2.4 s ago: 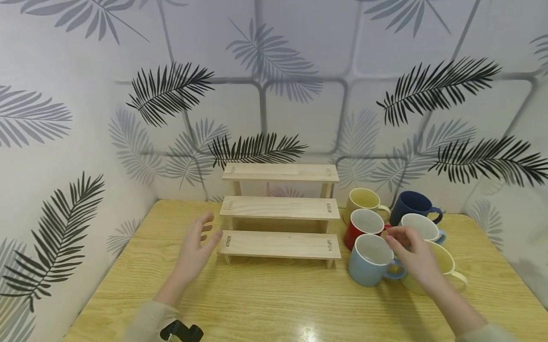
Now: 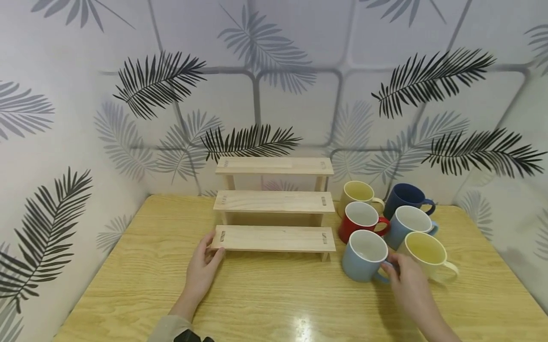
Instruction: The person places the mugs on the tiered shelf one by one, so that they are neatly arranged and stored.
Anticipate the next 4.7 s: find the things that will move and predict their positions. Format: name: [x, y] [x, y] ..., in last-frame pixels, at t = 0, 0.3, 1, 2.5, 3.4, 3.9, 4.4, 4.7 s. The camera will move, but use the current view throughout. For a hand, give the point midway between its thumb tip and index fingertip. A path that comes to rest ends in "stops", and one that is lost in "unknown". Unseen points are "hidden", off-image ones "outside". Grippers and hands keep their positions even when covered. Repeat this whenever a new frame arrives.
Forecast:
light blue mug: [365, 256] [365, 256] [364, 255] hidden [352, 264] [352, 267] [343, 265] [334, 247]

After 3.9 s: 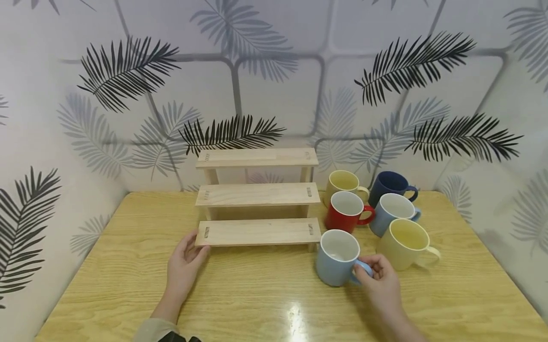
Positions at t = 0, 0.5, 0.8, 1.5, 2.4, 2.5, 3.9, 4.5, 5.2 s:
light blue mug: [337, 257] [329, 257] [320, 239] [271, 177] [223, 146] [218, 144] stops
right hand: [351, 257] [345, 247] [338, 231] [291, 172] [242, 139] [236, 136] [236, 136] [235, 135] [251, 149]

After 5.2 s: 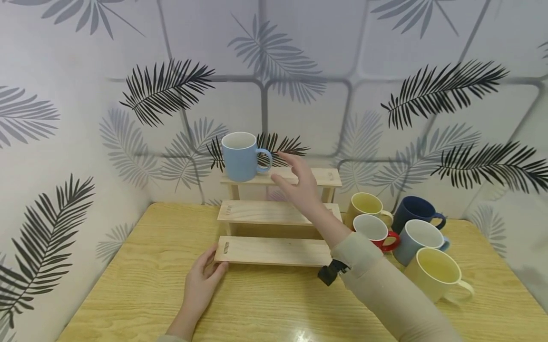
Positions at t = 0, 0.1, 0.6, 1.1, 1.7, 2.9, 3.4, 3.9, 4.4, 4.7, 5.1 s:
right hand: [276, 164] [279, 169] [296, 192] [326, 212] [359, 237] [427, 264] [443, 258] [447, 257] [448, 261] [447, 265] [446, 269]

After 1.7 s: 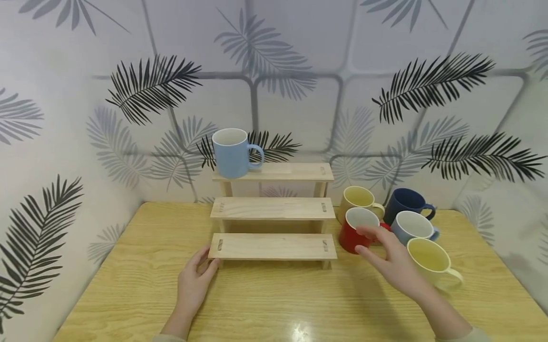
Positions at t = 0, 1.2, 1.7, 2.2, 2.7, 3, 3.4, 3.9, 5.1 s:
pale yellow mug: [424, 263] [424, 263] [424, 263] [424, 263] [424, 263] [424, 263] [423, 265] [423, 264] [410, 264]
right hand: [351, 234] [418, 258] [433, 252] [437, 250] [438, 254] [438, 258] [436, 261] [433, 262] [419, 255]

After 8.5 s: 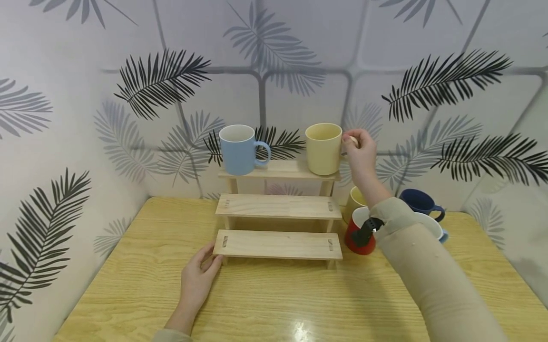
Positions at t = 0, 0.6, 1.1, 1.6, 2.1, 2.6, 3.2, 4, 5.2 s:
right hand: [339, 138] [344, 143] [343, 144] [346, 159] [349, 181] [356, 205] [369, 218] [377, 226] [375, 230]

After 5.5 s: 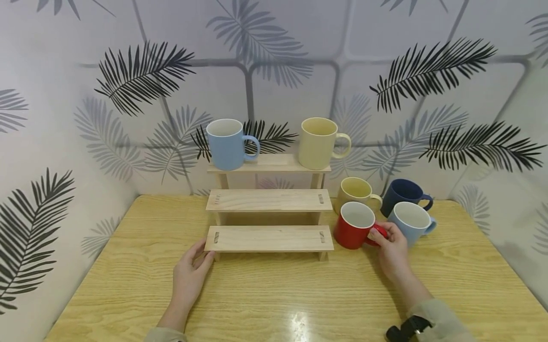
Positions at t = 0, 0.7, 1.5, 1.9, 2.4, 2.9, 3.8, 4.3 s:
red mug: [355, 225] [351, 232] [356, 225] [338, 218] [302, 203] [259, 191] [211, 187] [217, 185]
right hand: [367, 222] [363, 221] [372, 213] [357, 206] [323, 193] [281, 180] [233, 174] [237, 172]

